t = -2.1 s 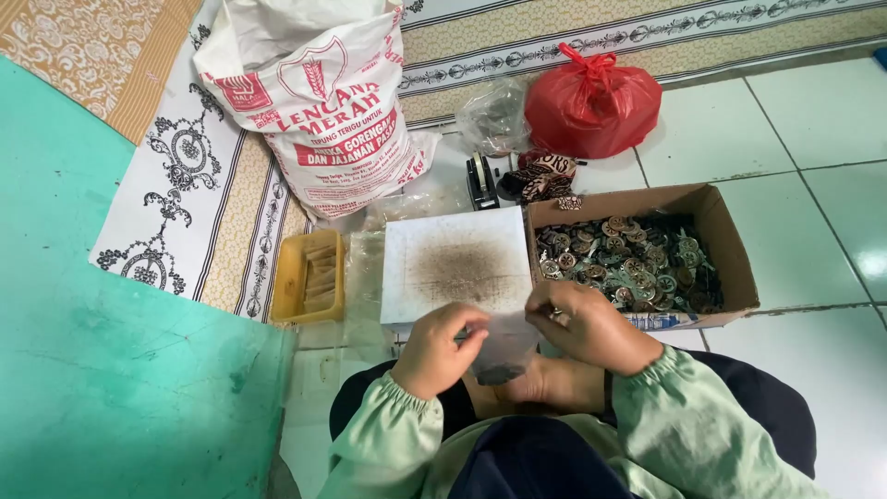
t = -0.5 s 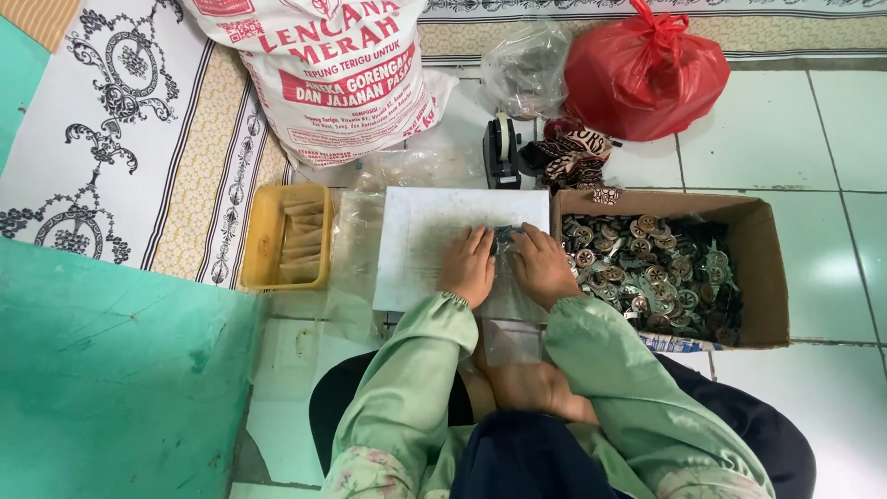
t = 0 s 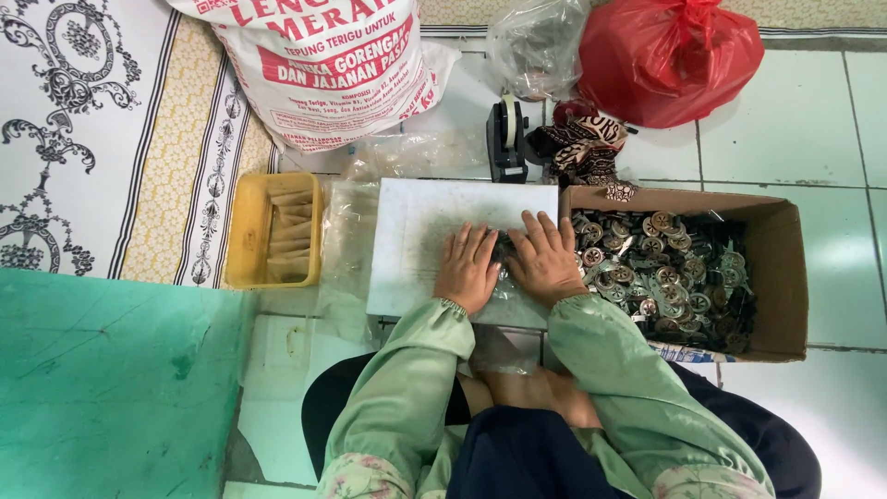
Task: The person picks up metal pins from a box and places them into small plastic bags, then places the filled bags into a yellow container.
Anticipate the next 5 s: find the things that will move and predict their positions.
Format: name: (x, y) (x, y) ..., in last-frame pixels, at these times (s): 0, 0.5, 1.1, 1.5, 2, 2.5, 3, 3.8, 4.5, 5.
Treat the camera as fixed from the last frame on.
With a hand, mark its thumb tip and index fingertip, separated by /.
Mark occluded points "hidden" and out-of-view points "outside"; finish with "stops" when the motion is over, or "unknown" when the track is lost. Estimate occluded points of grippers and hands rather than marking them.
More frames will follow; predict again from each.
small clear plastic bag of dark pins: (504, 280) (502, 284) (496, 288) (499, 288) (499, 278) (504, 247) (504, 242) (514, 260) stops
left hand: (499, 263)/(496, 232) (491, 256)/(483, 230) (479, 261)/(477, 245) (485, 262)/(482, 258) (476, 244)/(469, 238) (483, 202)/(479, 193) (506, 277)/(500, 236) (480, 324)/(498, 310) (496, 324)/(496, 312) (486, 309)/(488, 282)
right hand: (509, 260)/(514, 231) (503, 261)/(507, 227) (495, 273)/(491, 253) (503, 262)/(502, 246) (520, 239)/(520, 216) (527, 193)/(528, 187) (507, 270)/(510, 234) (538, 330)/(527, 315) (543, 317)/(540, 310) (540, 307)/(554, 285)

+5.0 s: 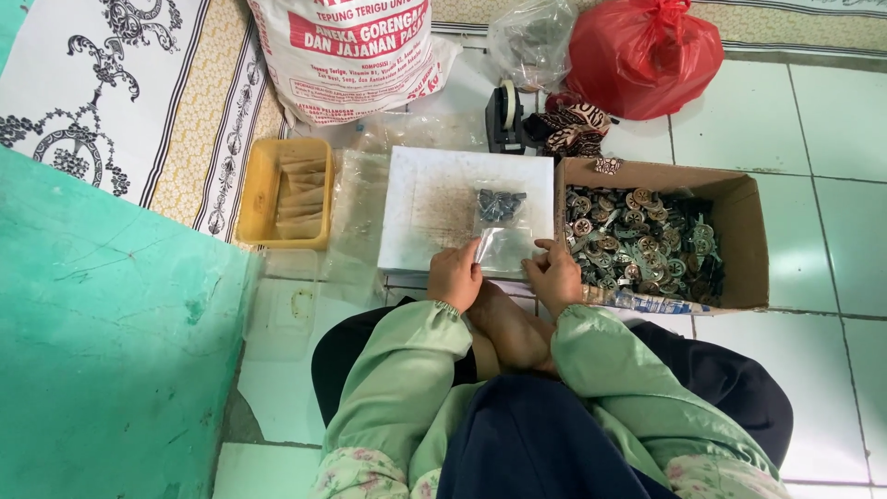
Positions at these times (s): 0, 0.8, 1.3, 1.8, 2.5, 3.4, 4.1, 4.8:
small clear plastic bag of dark pins: (502, 227) (500, 226) (500, 232) (502, 237) (496, 242) (496, 248) (498, 244) (496, 228)
left hand: (475, 266)/(477, 241) (487, 272)/(484, 270) (494, 278)/(489, 280) (487, 269)/(485, 264) (487, 278)/(481, 277) (482, 272)/(483, 262) (484, 274)/(481, 273) (484, 237)/(481, 240)
right hand: (524, 268)/(537, 248) (526, 271)/(530, 262) (523, 281)/(523, 276) (529, 270)/(526, 262) (511, 282)/(513, 266) (519, 275)/(517, 260) (517, 276)/(517, 271) (524, 238)/(522, 237)

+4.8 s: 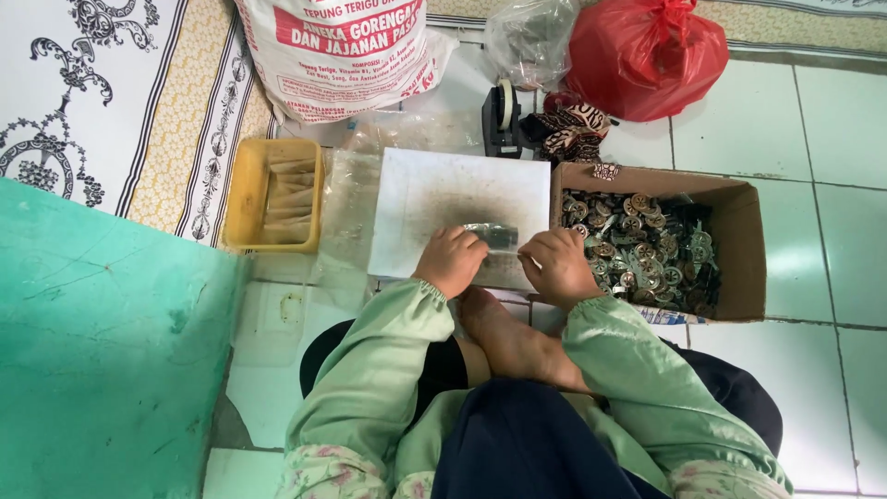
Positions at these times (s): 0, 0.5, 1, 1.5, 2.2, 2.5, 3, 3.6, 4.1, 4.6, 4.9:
small clear plastic bag of dark pins: (495, 241) (492, 266) (494, 269) (497, 268) (495, 265) (495, 266) (497, 266) (493, 264) (492, 268) (496, 273) (497, 274)
left hand: (482, 250)/(480, 253) (479, 289)/(477, 281) (503, 301)/(501, 296) (493, 305)/(501, 290) (484, 318)/(498, 291) (488, 315)/(496, 294) (490, 297)/(498, 264) (488, 302)/(494, 264) (487, 302)/(495, 267) (496, 307)/(488, 297) (493, 303)/(489, 295)
right hand: (523, 251)/(521, 251) (517, 289)/(515, 281) (517, 285)/(523, 277) (503, 324)/(506, 283) (499, 327)/(505, 283) (503, 318)/(504, 284) (500, 293)/(503, 260) (493, 300)/(500, 259) (496, 297)/(503, 259) (502, 319)/(513, 307) (514, 292)/(514, 287)

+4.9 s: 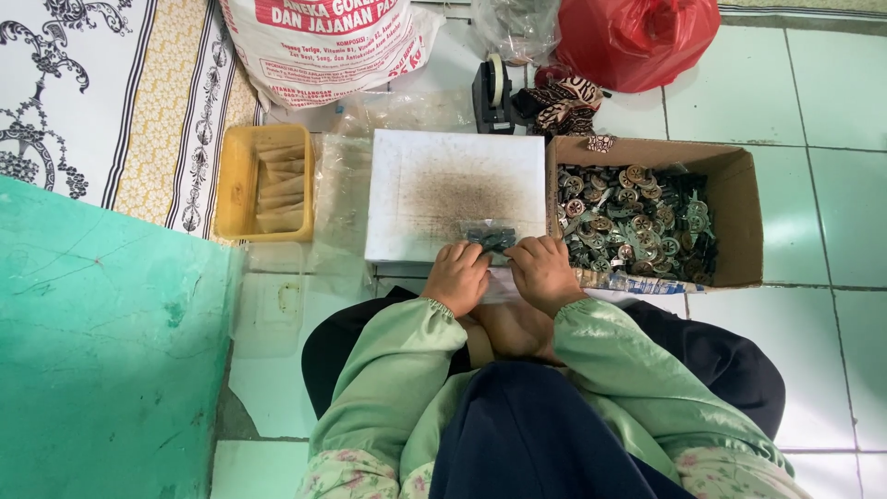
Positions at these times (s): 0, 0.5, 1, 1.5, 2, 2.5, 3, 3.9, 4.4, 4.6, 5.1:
small clear plastic bag of dark pins: (491, 243) (489, 241) (489, 239) (490, 242) (490, 242) (493, 242) (494, 242) (492, 242) (493, 241) (493, 238) (482, 218)
left hand: (488, 272)/(483, 263) (484, 263)/(482, 268) (481, 264)/(495, 258) (479, 276)/(484, 272) (483, 294)/(477, 287) (488, 282)/(484, 269) (501, 274)/(490, 281) (480, 266)/(477, 246) (490, 266)/(485, 271) (489, 265)/(487, 266) (483, 250)/(485, 243)
right hand: (508, 258)/(508, 254) (504, 255)/(506, 254) (500, 289)/(506, 282) (500, 307)/(504, 295) (507, 301)/(504, 290) (517, 282)/(511, 279) (509, 283)/(511, 265) (513, 266)/(512, 248) (510, 258)/(519, 241) (518, 241)/(529, 238) (508, 212)/(511, 213)

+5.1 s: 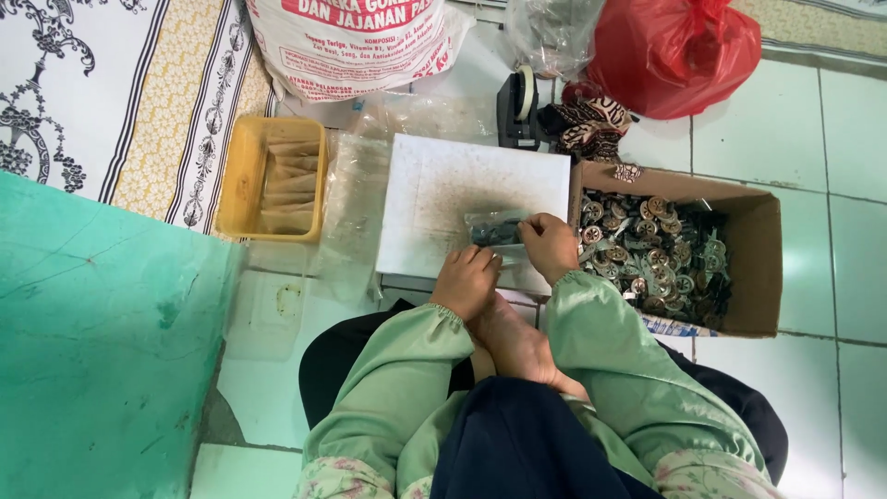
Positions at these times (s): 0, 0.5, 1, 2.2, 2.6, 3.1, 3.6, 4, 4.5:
left hand: (496, 269)/(499, 261) (490, 248)/(489, 242) (488, 244)/(491, 233) (491, 251)/(491, 232) (495, 267)/(494, 244) (487, 256)/(489, 241) (487, 258)/(489, 243) (482, 250)/(487, 241) (487, 256)/(491, 247)
right hand: (522, 229)/(524, 230) (507, 239)/(507, 232) (544, 181)/(546, 175) (538, 142)/(541, 148) (535, 155)/(540, 154) (537, 178)/(554, 163) (542, 172)/(546, 171) (535, 169)/(541, 176) (543, 169)/(552, 178)

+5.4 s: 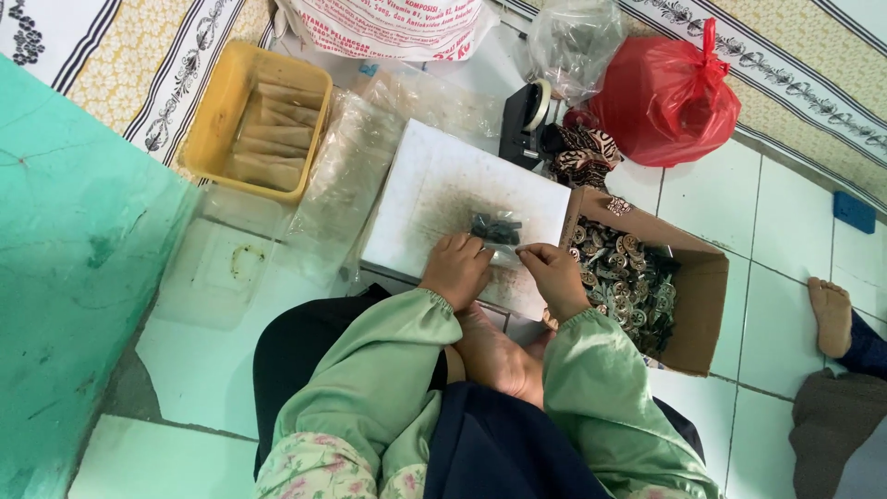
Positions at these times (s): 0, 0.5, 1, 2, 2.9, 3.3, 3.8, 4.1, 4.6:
left hand: (490, 263)/(491, 252) (485, 260)/(496, 246) (488, 256)/(501, 243) (507, 239)/(499, 219) (506, 233)/(498, 220) (503, 232)/(496, 218) (499, 229)/(493, 215) (495, 258)/(492, 244) (493, 263)/(489, 263)
right hand: (521, 254)/(519, 250) (516, 253)/(511, 251) (508, 252)/(508, 254) (511, 252)/(514, 258) (525, 253)/(518, 259) (522, 264)/(516, 253) (521, 272)/(503, 253) (509, 272)/(509, 257) (505, 267)/(504, 261)

